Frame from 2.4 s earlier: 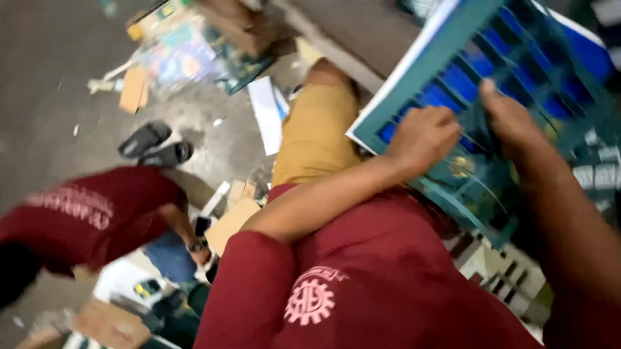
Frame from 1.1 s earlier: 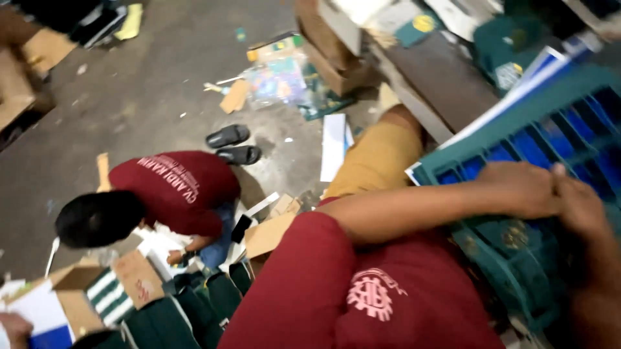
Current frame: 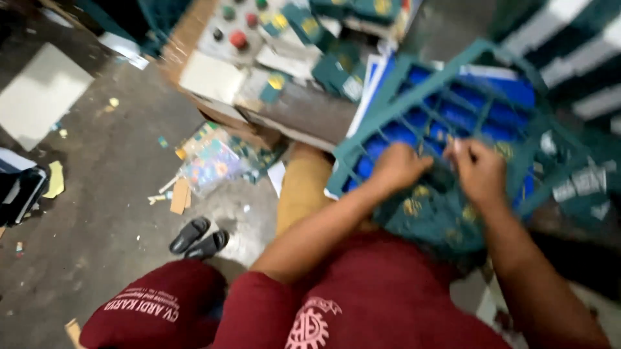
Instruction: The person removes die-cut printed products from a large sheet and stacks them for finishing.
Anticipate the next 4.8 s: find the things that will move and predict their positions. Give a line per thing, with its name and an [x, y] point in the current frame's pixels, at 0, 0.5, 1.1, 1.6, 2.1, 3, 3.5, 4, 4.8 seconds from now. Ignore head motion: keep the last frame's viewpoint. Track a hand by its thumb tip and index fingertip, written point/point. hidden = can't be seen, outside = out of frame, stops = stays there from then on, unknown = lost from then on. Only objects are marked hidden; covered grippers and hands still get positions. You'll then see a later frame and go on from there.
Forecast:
stack of green die-cut sheets: [451, 141] [462, 147] [459, 143] [430, 164] [430, 164] [430, 164] [430, 164] [428, 148] [436, 147]
bunch of green tags with gold logo: [441, 174] [447, 165] [474, 167] [410, 143] [374, 137] [405, 6] hidden hidden hidden
left hand: [431, 162]/[411, 170] [437, 155]/[418, 163] [471, 182]/[454, 169] [395, 142]/[383, 145] [355, 138]/[351, 140] [291, 196]/[283, 191] [303, 207]/[296, 200] [287, 184]/[282, 179] [349, 200]/[359, 176]
right hand: [455, 145]/[450, 152] [503, 136]/[484, 135] [499, 140]/[476, 139] [484, 147]/[470, 144] [399, 141]/[395, 123] [420, 6]/[423, 4] unknown

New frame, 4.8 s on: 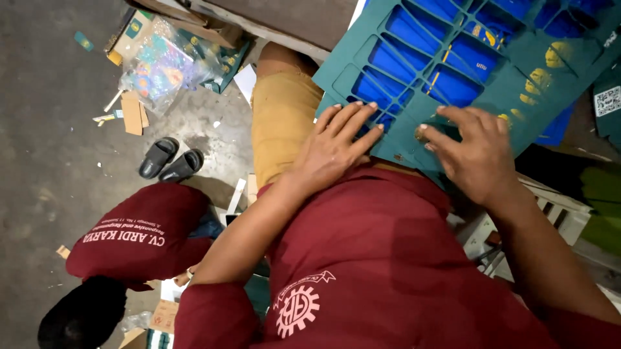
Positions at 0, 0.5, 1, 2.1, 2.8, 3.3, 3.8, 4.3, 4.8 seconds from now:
left hand: [366, 157]/[380, 126] [373, 147]/[385, 118] [377, 145]/[394, 121] [376, 148]/[392, 130] [380, 153]/[405, 135] [376, 155]/[396, 135] [376, 154]/[394, 134] [377, 150]/[392, 130] [379, 154]/[364, 157]
right hand: [431, 148]/[425, 128] [426, 139]/[434, 109] [421, 140]/[425, 118] [433, 122]/[437, 109] [431, 119]/[439, 100] [441, 106]/[448, 107] [435, 116]/[445, 109] [403, 146]/[415, 131] [406, 145]/[417, 135]

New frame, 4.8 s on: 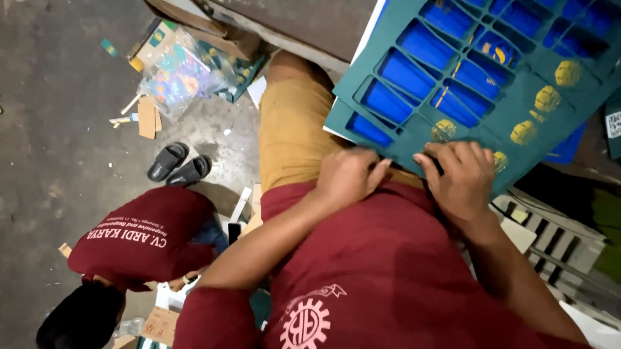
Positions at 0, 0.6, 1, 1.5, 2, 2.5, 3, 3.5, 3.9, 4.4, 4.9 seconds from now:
stack of green die-cut sheets: [482, 78] [477, 70] [479, 68] [483, 69] [482, 72] [484, 75] [479, 73] [470, 73] [465, 76] [470, 77] [476, 76]
left hand: [390, 165]/[375, 168] [386, 147]/[385, 135] [387, 146]/[389, 132] [389, 146]/[392, 136] [391, 153]/[391, 137] [392, 147]/[392, 138] [390, 148]/[391, 143] [388, 146]/[389, 147] [389, 149]/[391, 152] [392, 152]/[390, 154] [381, 161]/[380, 158]
right hand: [417, 158]/[428, 149] [409, 171]/[421, 148] [408, 171]/[424, 148] [411, 167]/[427, 144] [430, 147]/[434, 135] [417, 152]/[416, 139] [408, 146]/[420, 125] [405, 131]/[415, 125] [391, 151]/[398, 140] [426, 135]/[440, 119] [419, 135]/[436, 116]

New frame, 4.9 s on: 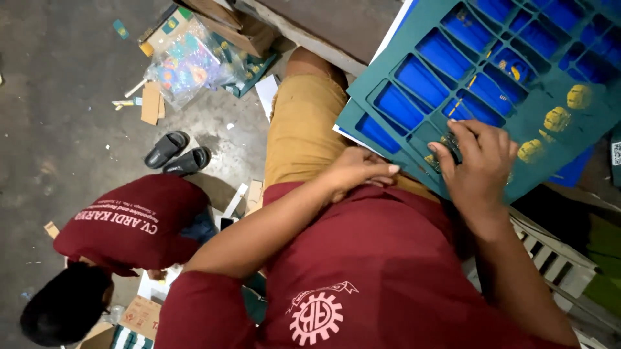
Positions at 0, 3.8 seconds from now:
stack of green die-cut sheets: [495, 92] [446, 96]
left hand: [393, 167]/[391, 164] [411, 171]/[408, 156]

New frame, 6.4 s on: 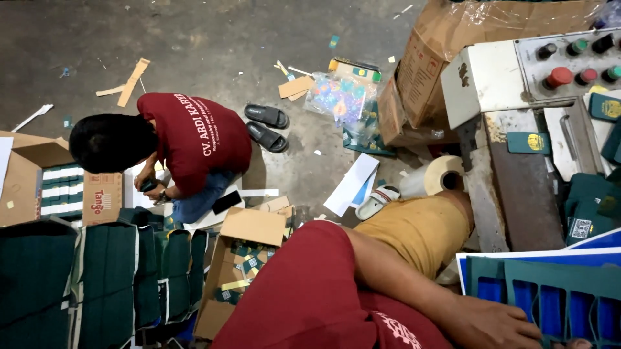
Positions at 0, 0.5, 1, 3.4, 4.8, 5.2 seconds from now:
stack of green die-cut sheets: [553, 310] [555, 309] [556, 309] [504, 304] [511, 301] [603, 346]
bunch of green tags with gold logo: hidden hidden [549, 344] hidden [513, 333] [538, 327]
left hand: outside outside/[519, 346] [517, 344]/[529, 334] [531, 339]/[545, 337] [522, 348]/[496, 326] [562, 347]/[529, 318]

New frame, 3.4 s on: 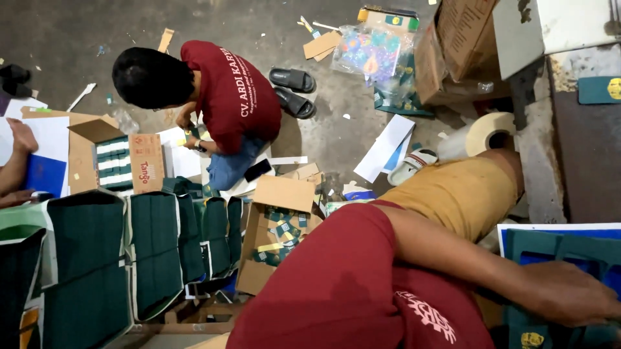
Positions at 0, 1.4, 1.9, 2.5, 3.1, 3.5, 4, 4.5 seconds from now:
stack of green die-cut sheets: [572, 286] [580, 284] outside outside outside outside outside outside
bunch of green tags with gold logo: hidden [582, 318] [616, 313] [605, 320] [615, 321] outside outside outside
left hand: [606, 325]/outside [594, 334]/[562, 310] outside/[606, 303] outside/[588, 306] outside outside outside outside

